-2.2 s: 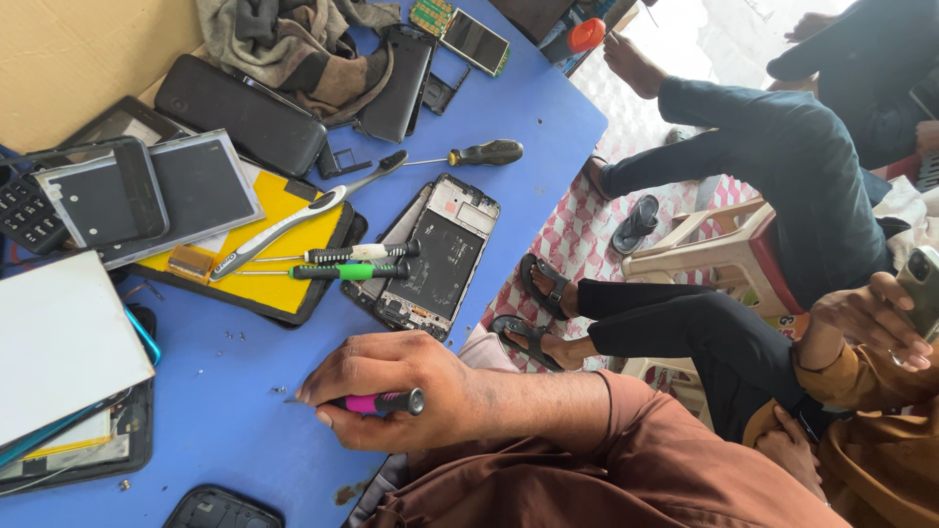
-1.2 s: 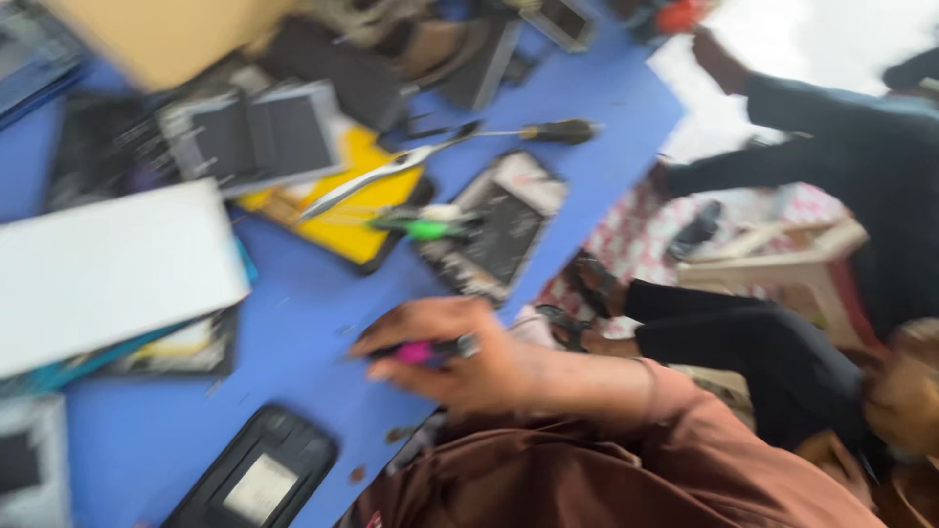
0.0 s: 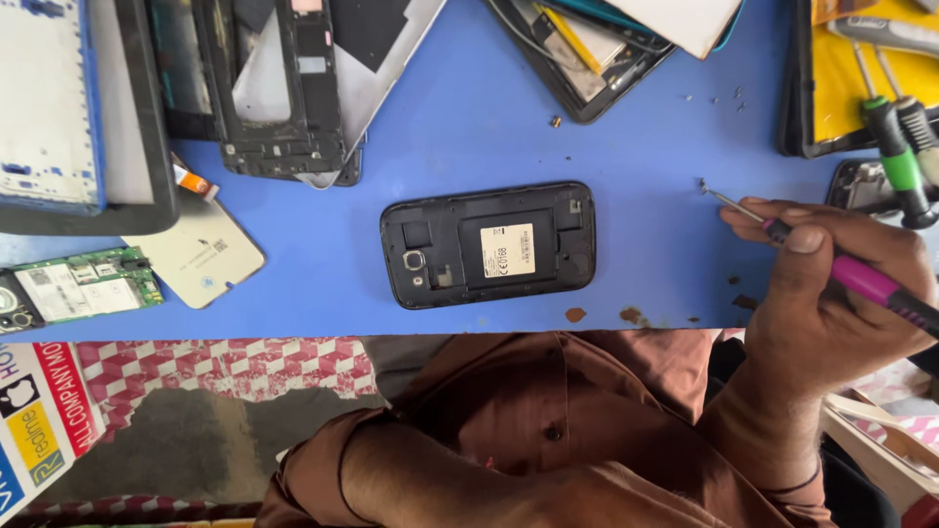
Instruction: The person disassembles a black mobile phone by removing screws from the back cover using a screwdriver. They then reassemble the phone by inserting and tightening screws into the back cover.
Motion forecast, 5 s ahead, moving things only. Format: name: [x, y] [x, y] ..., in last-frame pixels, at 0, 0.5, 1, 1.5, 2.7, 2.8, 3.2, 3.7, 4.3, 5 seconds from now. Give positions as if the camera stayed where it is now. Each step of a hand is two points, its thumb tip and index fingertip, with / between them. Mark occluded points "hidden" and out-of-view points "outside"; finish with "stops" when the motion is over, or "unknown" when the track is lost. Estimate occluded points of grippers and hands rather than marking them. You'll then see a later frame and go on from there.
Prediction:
pink and black screwdriver: [858, 277] [853, 290] [853, 303] [787, 284] [826, 287] [827, 289] [838, 289] [833, 279] [837, 290] [859, 285]
right hand: [813, 224]/[806, 227] [811, 243]/[802, 238] [796, 257]/[781, 236] [726, 240]/[733, 230] [738, 274]/[740, 231] [728, 276]/[733, 235] [762, 283]/[796, 221] [740, 268]/[711, 231] [756, 278]/[882, 183] [772, 290]/[890, 189]

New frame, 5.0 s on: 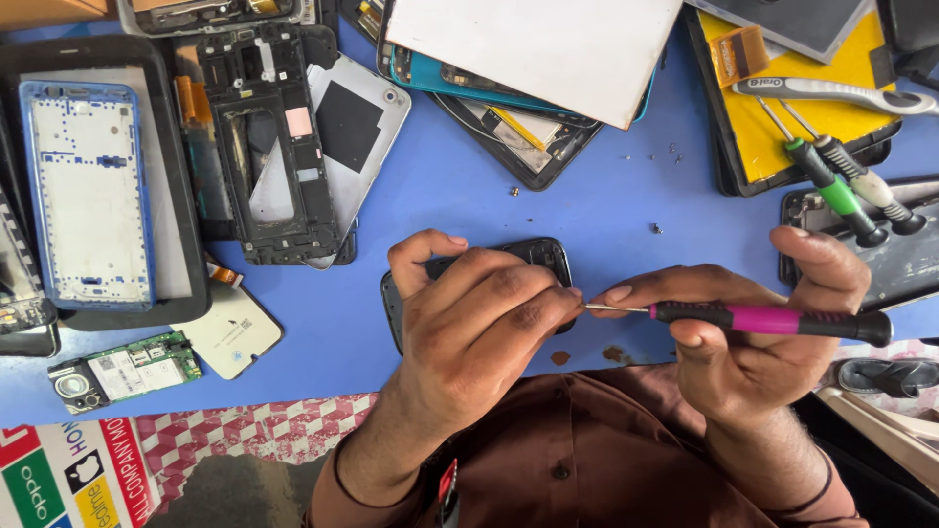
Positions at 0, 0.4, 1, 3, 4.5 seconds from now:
pink and black screwdriver: [756, 318] [761, 321] [754, 320] [754, 356] [745, 330]
tiny metal screw: [584, 307] [585, 310] [586, 299] [578, 289] [587, 294]
left hand: [582, 301]/[565, 307] [586, 308]/[569, 309] [585, 299]/[575, 289] [589, 286]/[571, 281] [594, 285]/[578, 283]
right hand: [687, 328]/[768, 235] [693, 339]/[758, 246] [665, 320]/[715, 269] [711, 339]/[684, 342] [661, 329]/[694, 297]

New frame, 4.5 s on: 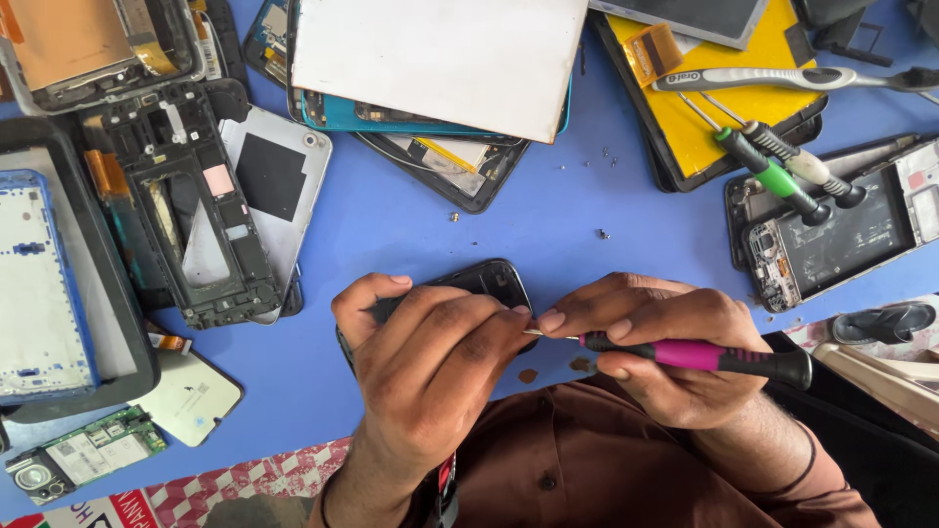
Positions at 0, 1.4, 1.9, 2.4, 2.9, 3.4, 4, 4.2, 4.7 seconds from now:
pink and black screwdriver: [684, 355] [676, 330] [668, 324] [652, 307] [633, 278] [628, 278] [625, 282] [629, 283] [630, 307]
tiny metal screw: [528, 330] [524, 333] [533, 340] [518, 320] [504, 295] stops
left hand: [535, 319]/[517, 321] [506, 370]/[480, 328] [502, 377]/[462, 297] [496, 358]/[446, 285] [493, 361]/[447, 287] stops
right hand: [603, 361]/[631, 324] [610, 329]/[637, 277] [602, 331]/[645, 264] [583, 305]/[629, 251] [571, 276]/[606, 225] [566, 280]/[604, 228] [563, 286]/[601, 229] [567, 284]/[601, 232] [564, 289]/[598, 246]

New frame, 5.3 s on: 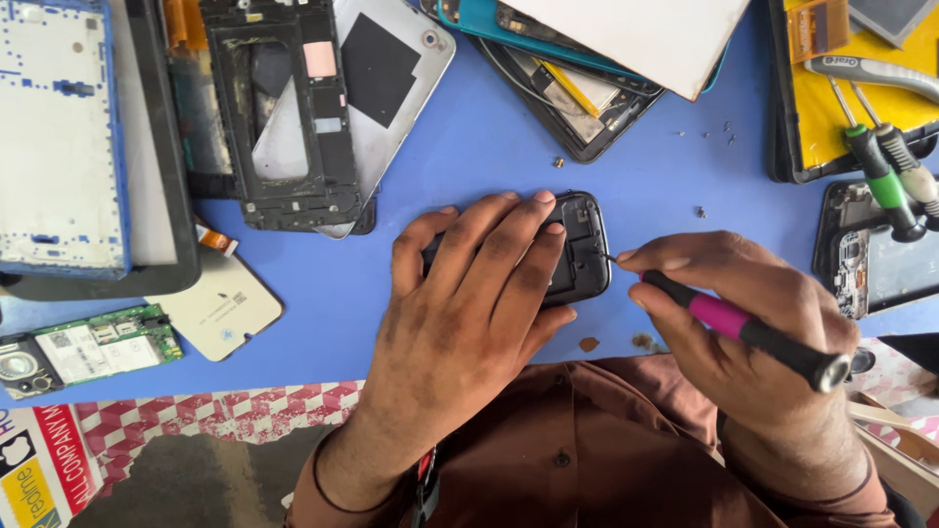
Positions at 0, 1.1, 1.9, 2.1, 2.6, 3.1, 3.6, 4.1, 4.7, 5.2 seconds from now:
pink and black screwdriver: [719, 315] [733, 275] [700, 322] [704, 318] [704, 318] [708, 298] [711, 290] [721, 289] [711, 290] [743, 270]
right hand: [626, 291]/[686, 252] [616, 282]/[786, 254] [637, 315]/[738, 371] [654, 321]/[744, 364] [644, 301]/[752, 365] [639, 287]/[741, 341] [627, 288]/[769, 297] [646, 291]/[765, 282] [625, 266]/[813, 295] [675, 285]/[807, 247]

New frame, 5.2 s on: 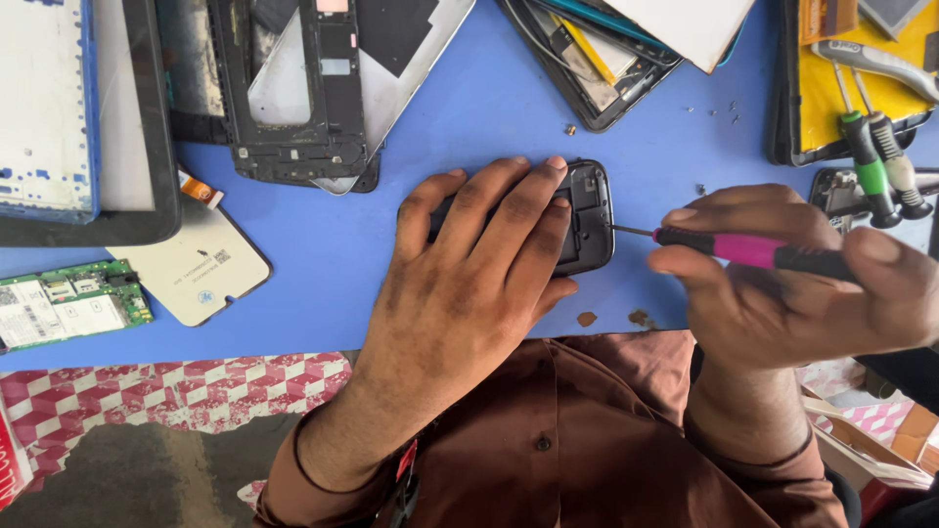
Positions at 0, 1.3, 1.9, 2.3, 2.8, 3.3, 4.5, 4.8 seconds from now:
pink and black screwdriver: [742, 249] [786, 229] [788, 215] [767, 196] stops
green and black screwdriver: [869, 170] [869, 170] [869, 170] [866, 161] [900, 218] [926, 348] [739, 340] [741, 338]
left hand: [565, 296]/[551, 212] [597, 304]/[585, 222] [596, 304]/[579, 225] [595, 303]/[581, 220] [591, 302]/[582, 221] [586, 300]/[574, 218] [583, 279]/[590, 201] [584, 274]/[590, 199]
right hand: [680, 261]/[820, 216] [783, 235]/[833, 240] [808, 227]/[854, 241] [882, 206]/[925, 202] [910, 241]/[938, 227] [932, 374]/[875, 327] [680, 279]/[730, 242] [668, 272]/[715, 242]

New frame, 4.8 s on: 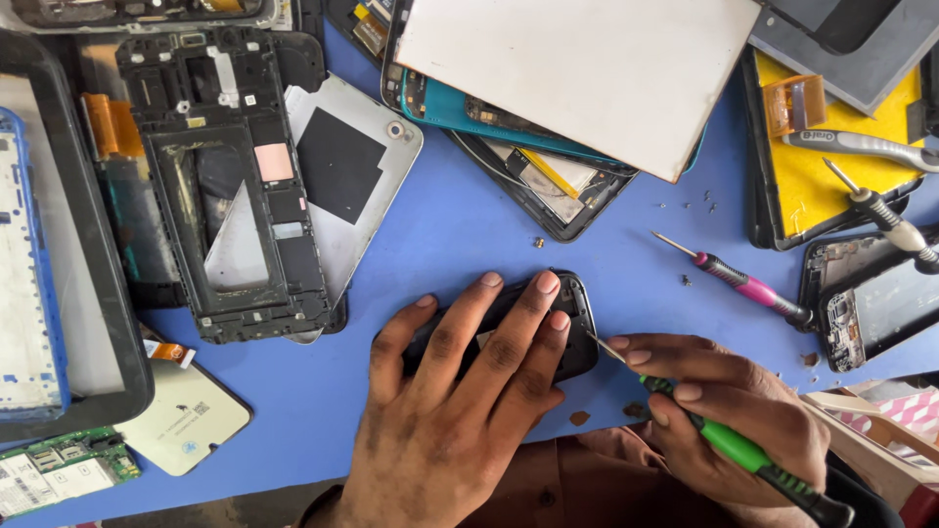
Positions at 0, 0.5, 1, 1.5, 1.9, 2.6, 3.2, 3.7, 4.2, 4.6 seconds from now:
green and black screwdriver: [728, 441] [723, 415] [699, 399] [676, 418] [684, 417] [659, 414] [644, 405] [639, 415] [674, 390] [653, 412]
left hand: [559, 401]/[556, 328] [554, 392]/[548, 327] [537, 386]/[536, 330] [544, 398]/[533, 330] [541, 397]/[534, 332] [547, 396]/[533, 328] [545, 397]/[532, 331] [544, 397]/[536, 330] [545, 398]/[539, 334] [550, 401]/[544, 332]
right hand: [645, 393]/[686, 377] [624, 380]/[678, 352] [611, 394]/[675, 349] [648, 373]/[761, 416] [630, 361]/[758, 410] [598, 388]/[686, 408] [594, 382]/[683, 394] [600, 377]/[661, 413] [597, 366]/[743, 358] [586, 379]/[691, 387]

